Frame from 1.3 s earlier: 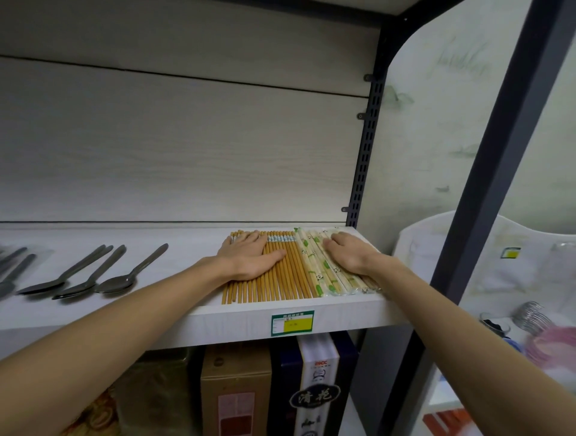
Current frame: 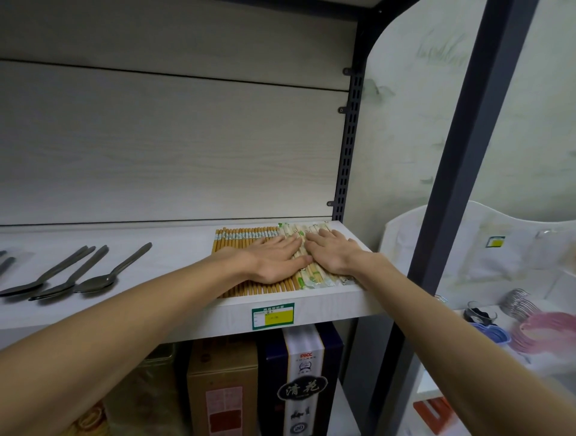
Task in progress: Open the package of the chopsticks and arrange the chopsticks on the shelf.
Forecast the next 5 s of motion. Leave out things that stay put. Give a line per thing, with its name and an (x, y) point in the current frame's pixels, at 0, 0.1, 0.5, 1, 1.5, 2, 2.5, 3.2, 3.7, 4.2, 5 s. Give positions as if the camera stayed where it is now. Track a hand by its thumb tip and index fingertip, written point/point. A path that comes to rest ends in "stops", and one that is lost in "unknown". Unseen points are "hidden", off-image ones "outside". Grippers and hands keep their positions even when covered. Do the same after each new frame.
left hand: (312, 254)/(301, 235) (311, 255)/(300, 235) (312, 256)/(300, 235) (314, 248)/(304, 236) (317, 257)/(304, 237) (319, 259)/(304, 238) (322, 256)/(311, 241) (325, 259)/(319, 245) (322, 261)/(310, 238) (304, 252)/(282, 232) (266, 250)/(245, 238)
right hand: (309, 241)/(307, 231) (310, 239)/(309, 230) (314, 239)/(311, 234) (322, 237)/(320, 241) (318, 243)/(316, 244) (319, 240)/(319, 251) (319, 244)/(316, 247) (330, 246)/(322, 246) (326, 246)/(322, 249) (312, 237)/(312, 235) (277, 247)/(280, 235)

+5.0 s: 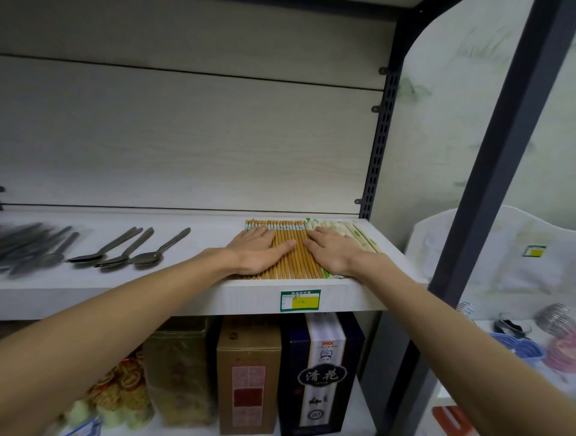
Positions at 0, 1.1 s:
left hand: (294, 240)/(274, 229) (302, 250)/(286, 231)
right hand: (304, 238)/(308, 228) (339, 233)/(350, 230)

